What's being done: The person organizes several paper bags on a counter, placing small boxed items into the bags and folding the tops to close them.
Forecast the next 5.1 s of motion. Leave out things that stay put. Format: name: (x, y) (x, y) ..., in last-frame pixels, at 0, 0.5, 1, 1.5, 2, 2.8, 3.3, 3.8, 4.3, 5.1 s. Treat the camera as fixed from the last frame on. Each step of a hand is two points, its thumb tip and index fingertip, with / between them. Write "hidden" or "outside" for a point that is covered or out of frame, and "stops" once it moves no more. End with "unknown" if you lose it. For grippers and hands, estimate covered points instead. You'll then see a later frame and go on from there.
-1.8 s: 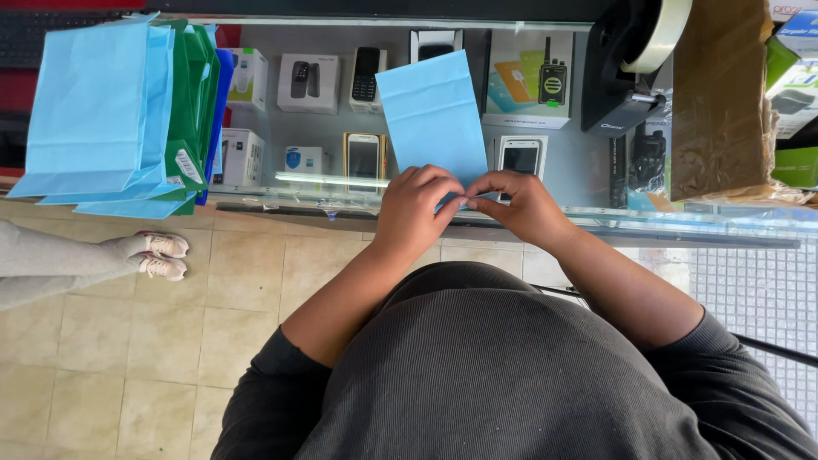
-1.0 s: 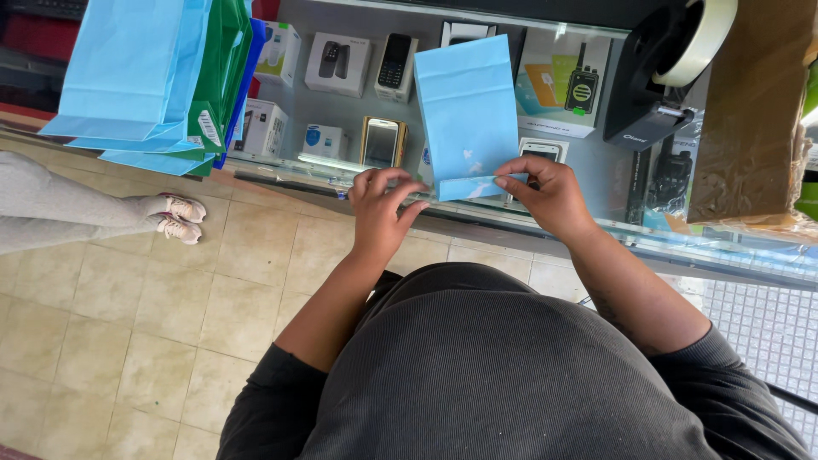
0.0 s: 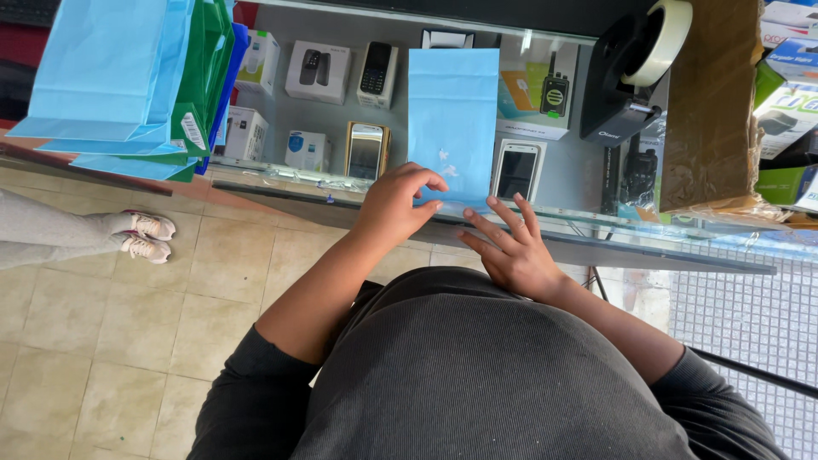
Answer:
light blue paper bag: (452, 130) (463, 107) (507, 156) (530, 122) (491, 27) (337, 83) (371, 218) (368, 118) (321, 116) (110, 78)
small white, green and blue product box: hidden hidden hidden hidden (609, 162) (807, 156) (797, 151) stops
left hand: (437, 203)/(442, 188) (474, 182)/(488, 167) (467, 105)/(434, 78) (477, 58)/(454, 55) (366, 22)/(330, 6) (250, 89)/(249, 67) (401, 177)/(437, 187) (327, 174)/(387, 162) (306, 188)/(298, 161) (62, 104)/(29, 57)
right hand: (486, 238)/(459, 229) (500, 206)/(493, 187) (512, 169)/(505, 163) (561, 152)/(544, 136) (618, 161)/(607, 124) (817, 149)/outside (582, 214)/(618, 133) (442, 191)/(459, 173) (376, 164)/(398, 166) (166, 157)/(152, 89)

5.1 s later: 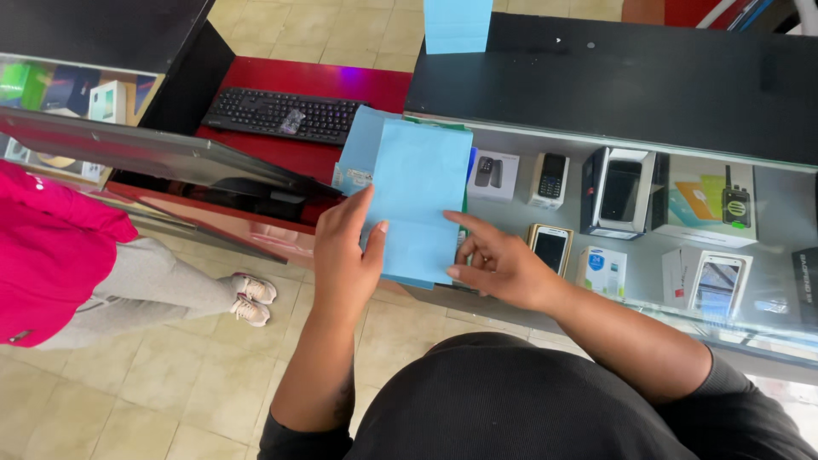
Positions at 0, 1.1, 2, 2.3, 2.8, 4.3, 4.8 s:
light blue paper bag: (456, 24) (466, 15) (637, 221) (616, 220) (624, 226) (633, 224) (646, 236)
left hand: (380, 222)/(369, 187) (343, 316)/(350, 309) (645, 307)/(652, 287) (644, 307)/(649, 280) (694, 316)/(700, 282) (698, 318)/(697, 277) (670, 330)/(658, 302)
right hand: (458, 269)/(452, 211) outside (681, 311)/(678, 291) (686, 314)/(677, 292) (718, 269)/(704, 270) (716, 299)/(712, 293) (715, 318)/(711, 312)

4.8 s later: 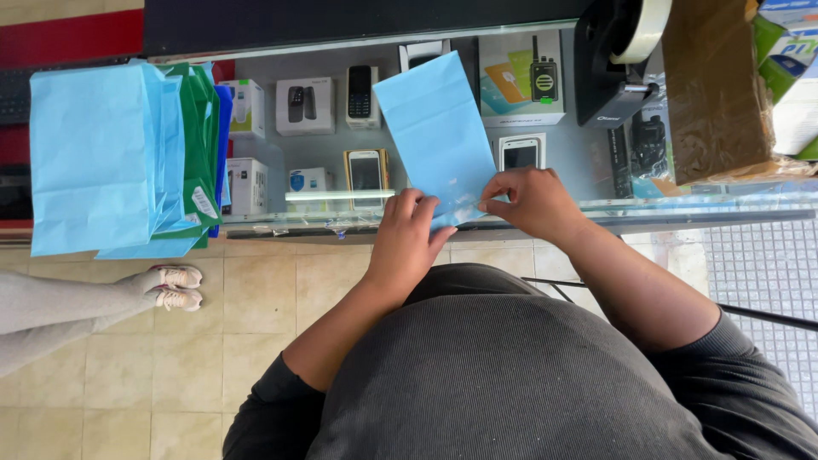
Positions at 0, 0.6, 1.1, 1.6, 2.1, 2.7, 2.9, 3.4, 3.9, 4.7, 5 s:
light blue paper bag: (436, 137) (446, 147) (447, 150) (443, 146) (436, 143) stops
left hand: (449, 229)/(433, 205) (405, 223)/(396, 221) (397, 216)/(393, 216) (397, 221)/(391, 211) (387, 217)/(380, 202) (384, 217)/(382, 207) (396, 225)/(385, 209) (398, 222)/(386, 224) (397, 220)/(394, 210) stops
right hand: (485, 206)/(483, 201) (446, 238)/(437, 226) (437, 216)/(425, 206) (423, 197)/(409, 193) (402, 209)/(404, 212) (408, 209)/(404, 208) (408, 212)/(399, 205) (405, 213)/(397, 210) (398, 210)/(404, 203) (461, 209)/(463, 203) (518, 216)/(514, 211)

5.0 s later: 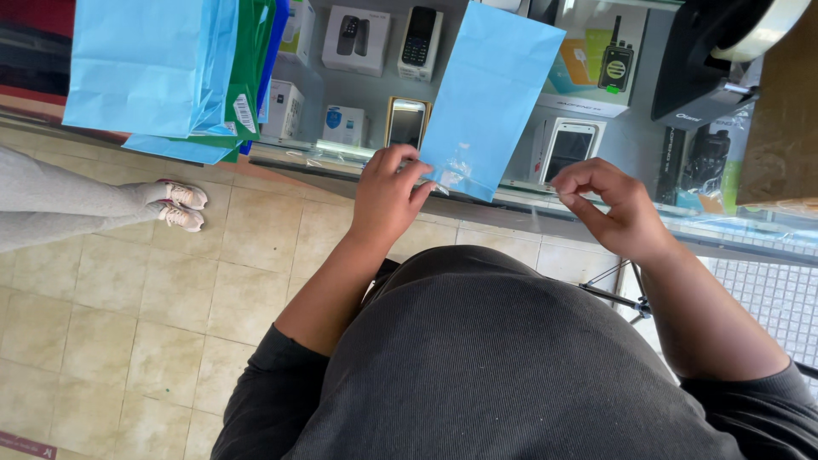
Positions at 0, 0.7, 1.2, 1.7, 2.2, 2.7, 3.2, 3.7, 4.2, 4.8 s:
light blue paper bag: (491, 102) (485, 101) (489, 102) (510, 72) (557, 126) (594, 101) (414, 21) outside (444, 61) (497, 87)
small white, green and blue product box: hidden hidden hidden hidden hidden hidden (660, 155) outside outside outside
left hand: (429, 182)/(427, 168) (442, 198)/(447, 193) (455, 174)/(452, 176) (502, 158)/(507, 164) (508, 29)/(462, 23) (564, 71)/(534, 34) (285, 37)/outside (335, 71)/(358, 35) (450, 156)/(490, 167) (429, 183)/(444, 155)
right hand: (562, 199)/(561, 193) (543, 198)/(544, 178) (519, 226)/(510, 200) (537, 212)/(523, 170) (593, 174)/(589, 180) (588, 157)/(579, 142) (685, 184)/(699, 133) outside outside (509, 177)/(534, 132)

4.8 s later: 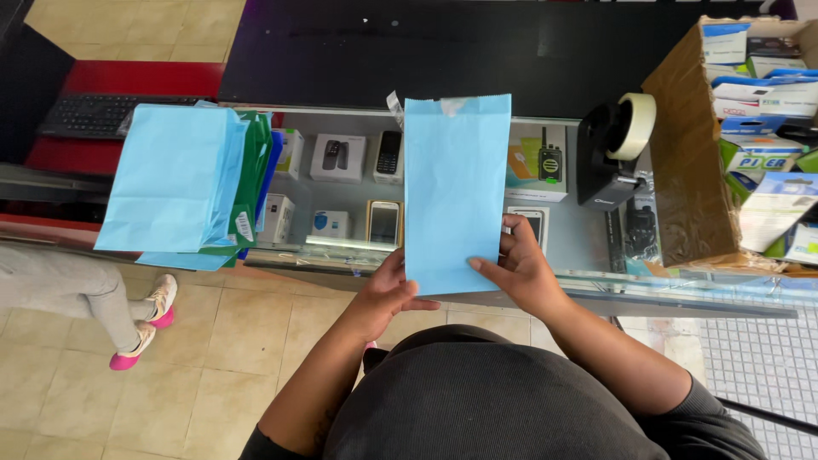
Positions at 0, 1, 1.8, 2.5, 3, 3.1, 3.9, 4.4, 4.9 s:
light blue paper bag: (455, 194) (386, 224) (389, 228) (430, 221) (443, 222) (440, 224) (439, 230) (439, 229) (420, 195)
scrap of clear tape: (395, 107) (276, 187) (282, 194) (240, 222) (300, 274) (309, 268) (324, 259) (323, 258) hidden
left hand: (408, 274)/(420, 249) (276, 184)/(263, 167) (269, 195)/(272, 197) (232, 221)/(236, 213) (299, 277)/(280, 271) (307, 272)/(285, 277) (320, 259)/(303, 270) (322, 260)/(311, 266) (315, 294)/(316, 294)
right hand: (475, 264)/(490, 226) (390, 272)/(394, 268) (408, 265)/(406, 265) (449, 252)/(447, 253) (459, 255)/(456, 255) (456, 255)/(453, 255) (458, 264)/(455, 263) (453, 264)/(451, 250) (426, 239)/(424, 213)

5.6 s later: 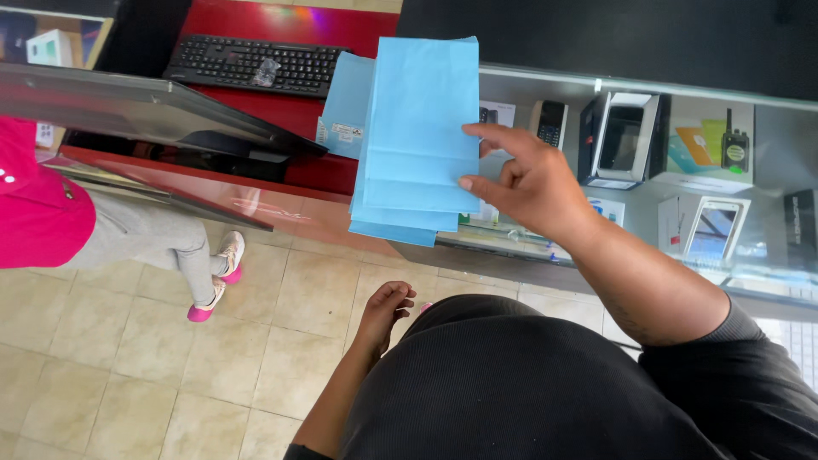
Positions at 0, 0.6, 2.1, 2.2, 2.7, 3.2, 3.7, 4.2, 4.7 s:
light blue paper bag: (423, 125) (469, 101) (416, 150) (415, 143) stops
scrap of clear tape: hidden hidden hidden hidden hidden hidden (536, 261) (550, 257) (557, 260)
left hand: (406, 290)/(411, 288) (470, 252)/(478, 243) (380, 162)/(358, 113) (378, 161)/(354, 109) (359, 292)/(374, 298) (475, 258)/(473, 241) (481, 240)/(487, 248) (521, 275)/(523, 286) (525, 244)/(528, 255)
right hand: (474, 183)/(475, 132) (525, 285)/(520, 289) (435, 185)/(448, 129) (450, 180)/(464, 123) (530, 278)/(523, 296) (514, 235)/(493, 244) (539, 261)/(523, 276) (559, 250)/(541, 267) (573, 256)/(545, 276)

